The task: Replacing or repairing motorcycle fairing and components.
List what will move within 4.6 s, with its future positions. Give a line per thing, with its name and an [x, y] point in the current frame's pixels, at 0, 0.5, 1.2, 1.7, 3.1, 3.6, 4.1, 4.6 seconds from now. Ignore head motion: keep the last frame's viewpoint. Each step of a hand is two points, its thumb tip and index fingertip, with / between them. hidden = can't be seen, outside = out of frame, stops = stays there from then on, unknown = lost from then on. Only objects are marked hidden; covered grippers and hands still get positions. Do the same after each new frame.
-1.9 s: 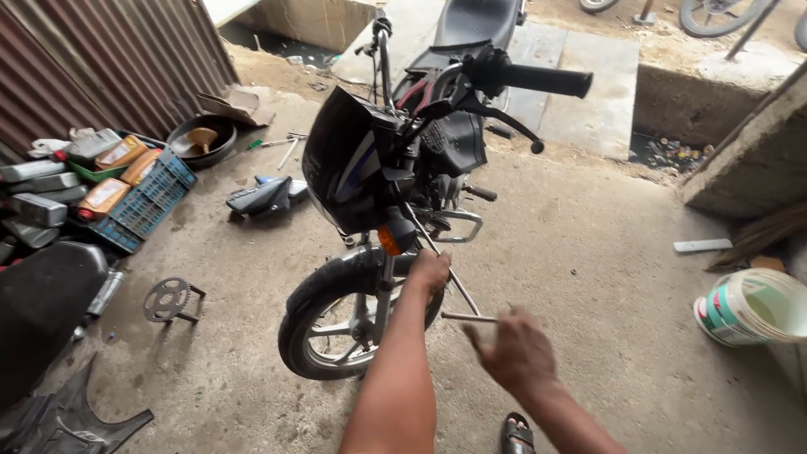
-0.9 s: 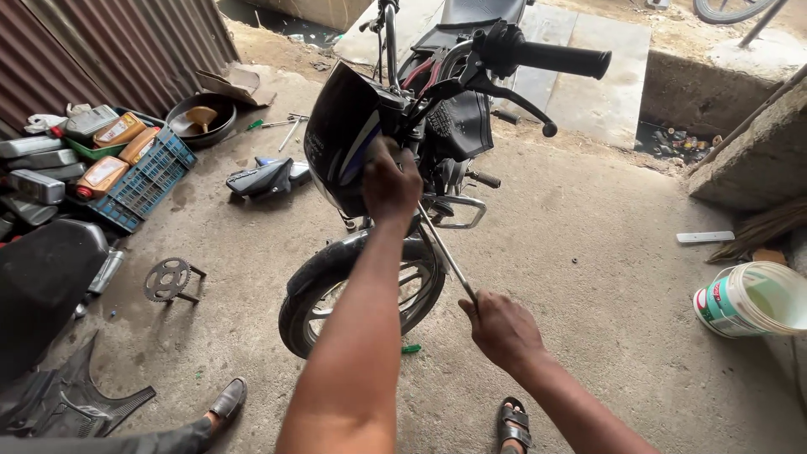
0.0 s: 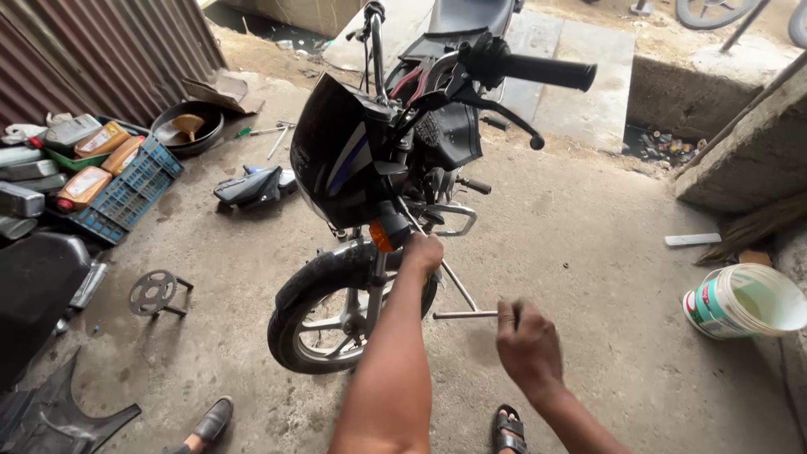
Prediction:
T-handle socket wrench: [454, 277] [455, 273] [456, 285] [372, 350] [339, 245] [313, 259] [313, 245] [322, 259]
black motorcycle: [398, 129] [398, 129] [398, 129] [398, 129] [444, 138] [453, 144] stops
left hand: [435, 244]/[431, 243] [434, 240]/[431, 246] [451, 258]/[443, 266] [355, 324]/[359, 342] [352, 209]/[355, 234] [322, 238]/[333, 261] [323, 203]/[327, 219] [345, 199]/[356, 198]
right hand: [495, 300]/[500, 318] [503, 299]/[495, 335] [491, 308]/[460, 328] [571, 180]/[602, 169] [531, 42]/[537, 34] [416, 128]/[405, 122] [297, 268]/[318, 259] [278, 298]/[284, 298]

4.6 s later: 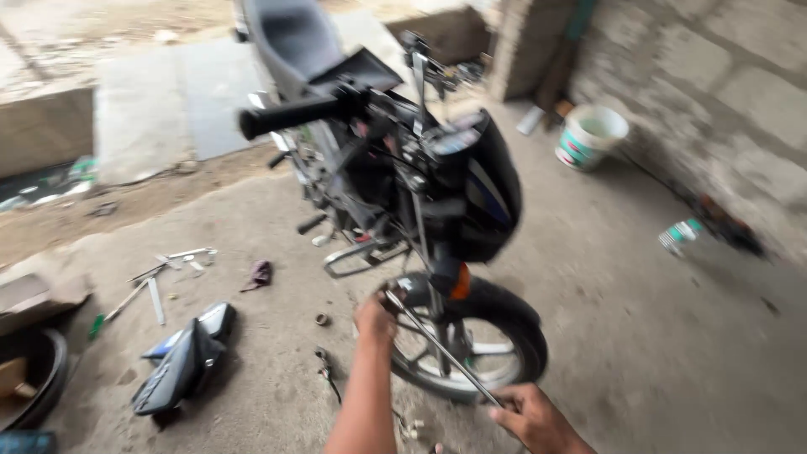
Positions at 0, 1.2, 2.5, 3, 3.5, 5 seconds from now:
T-handle socket wrench: [448, 354] [430, 309] [440, 321] [437, 319] [521, 395] [539, 309]
black motorcycle: [403, 170] [403, 170] [403, 170] [403, 170] [403, 170] [434, 192]
left hand: [380, 292]/[385, 282] [425, 253]/[437, 247] [438, 258]/[438, 256] [443, 253]/[444, 261] [442, 245]/[439, 257] [431, 331]/[430, 321]
right hand: [495, 418]/[484, 415] [419, 366]/[414, 361] [428, 364]/[425, 385] [417, 371]/[418, 385] [481, 426]/[472, 452] [553, 269]/[545, 282]

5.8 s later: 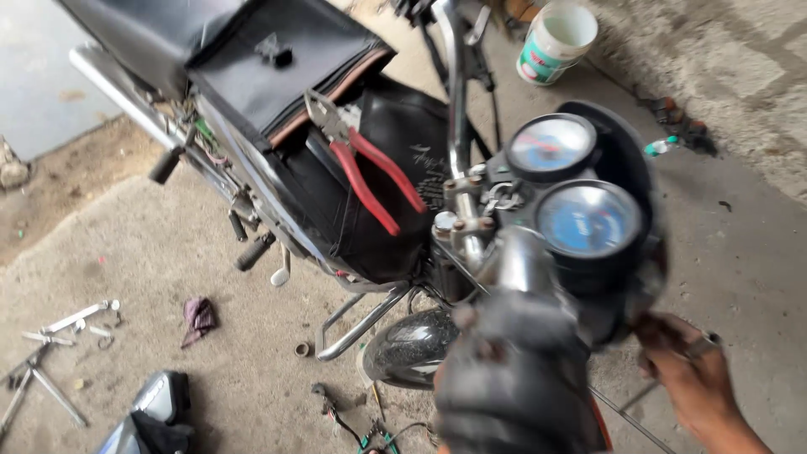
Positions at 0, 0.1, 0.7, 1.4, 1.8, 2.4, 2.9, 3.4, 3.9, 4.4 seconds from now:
T-handle socket wrench: [649, 388] [653, 397] [677, 403] [684, 383] [680, 384] [682, 389] [697, 407] [629, 405] outside outside
black motorcycle: [441, 214] [440, 201] [435, 206] [408, 175] [416, 178] [413, 189] [408, 200] [402, 187] stops
left hand: [500, 367]/[491, 350] [494, 361]/[485, 347] [493, 340]/[483, 348] [527, 326]/[521, 323] [544, 343]/[534, 340] [525, 344]/[515, 329] [529, 356]/[517, 335] [522, 348]/[511, 334] [517, 342]/[509, 318] [504, 316]/[495, 298]
right hand: [649, 332]/[637, 324] [645, 329]/[636, 321] [632, 292]/[642, 299] [642, 275]/[636, 286] [634, 282]/[640, 295] [624, 288]/[641, 306] [621, 298]/[640, 315] [637, 378]/[634, 384] outside outside

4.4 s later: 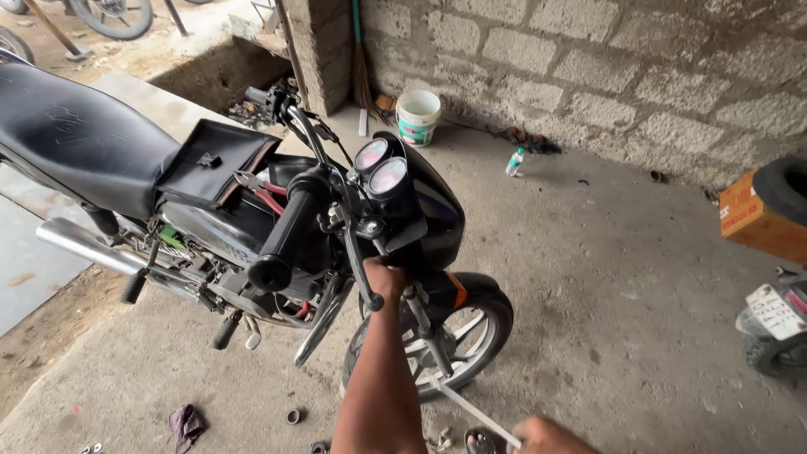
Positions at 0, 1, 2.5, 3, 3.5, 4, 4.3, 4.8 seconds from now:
T-handle socket wrench: [485, 419] [453, 333] [431, 320] [468, 355] [472, 368] [475, 363] [475, 359] [480, 350]
left hand: [401, 266]/[393, 259] [400, 256]/[390, 262] [390, 282]/[393, 292] [423, 294]/[436, 302] [426, 293]/[440, 301] [426, 286]/[436, 296] [424, 288]/[437, 297] [431, 281]/[446, 291]
right hand: [519, 453]/outside [482, 384]/[477, 390] [470, 393]/[465, 363] [478, 365]/[465, 364] [521, 390]/[510, 419] [494, 400]/[499, 428] [517, 390]/[515, 407] [516, 386]/[510, 419]

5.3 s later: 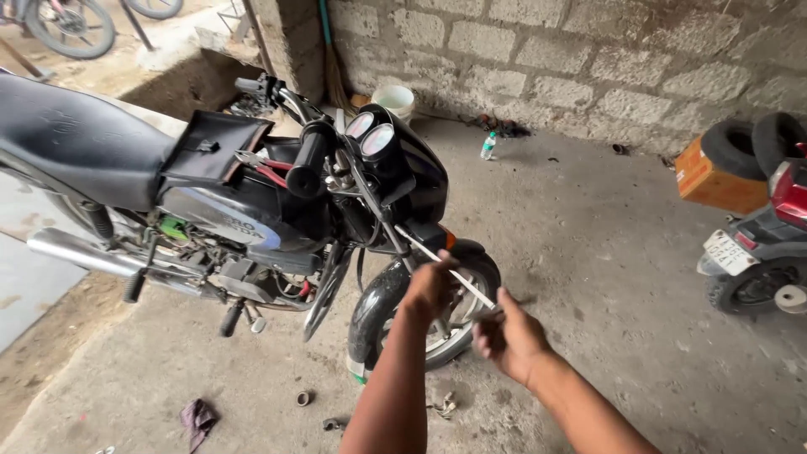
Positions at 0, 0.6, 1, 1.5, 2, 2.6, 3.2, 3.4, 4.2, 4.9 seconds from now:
T-handle socket wrench: [462, 280] [457, 280] [464, 283] [463, 281] [454, 279] [458, 281] [455, 275] [453, 268] stops
right hand: [483, 302]/[486, 341] [483, 298]/[504, 329] [519, 297]/[511, 277] [465, 299]/[474, 262] [495, 312]/[498, 274] [501, 311]/[519, 308] [487, 305]/[504, 325] [494, 285]/[494, 318] [483, 309]/[504, 333] [456, 309]/[497, 321]

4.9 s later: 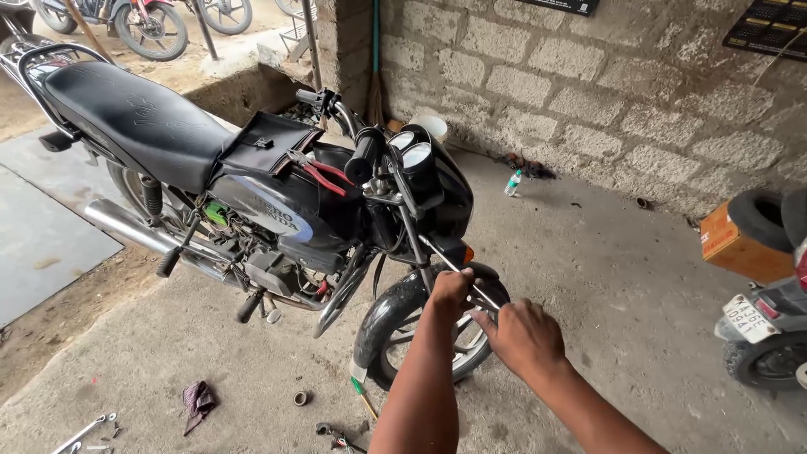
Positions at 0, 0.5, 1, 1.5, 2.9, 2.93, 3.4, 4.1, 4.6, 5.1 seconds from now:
T-handle socket wrench: [469, 281] [460, 290] [461, 280] [493, 331] [525, 297] [524, 295] [528, 288] [578, 265] [581, 212] [535, 165]
left hand: [470, 268]/[477, 277] [468, 278]/[469, 290] [471, 280]/[498, 322] [465, 267]/[454, 268] [196, 174]/[180, 212] [192, 173]/[178, 213] [143, 263]/[153, 287] [515, 372]/[502, 374] [515, 258]/[518, 263] [422, 141]/[415, 140]
right hand: [472, 317]/[510, 336] [483, 297]/[508, 336] [487, 287]/[489, 311] [520, 332]/[513, 351] [549, 310]/[539, 309] [549, 308]/[538, 305] [557, 303]/[547, 300] [600, 254]/[596, 266] [601, 196]/[592, 211] [552, 152]/[544, 163]

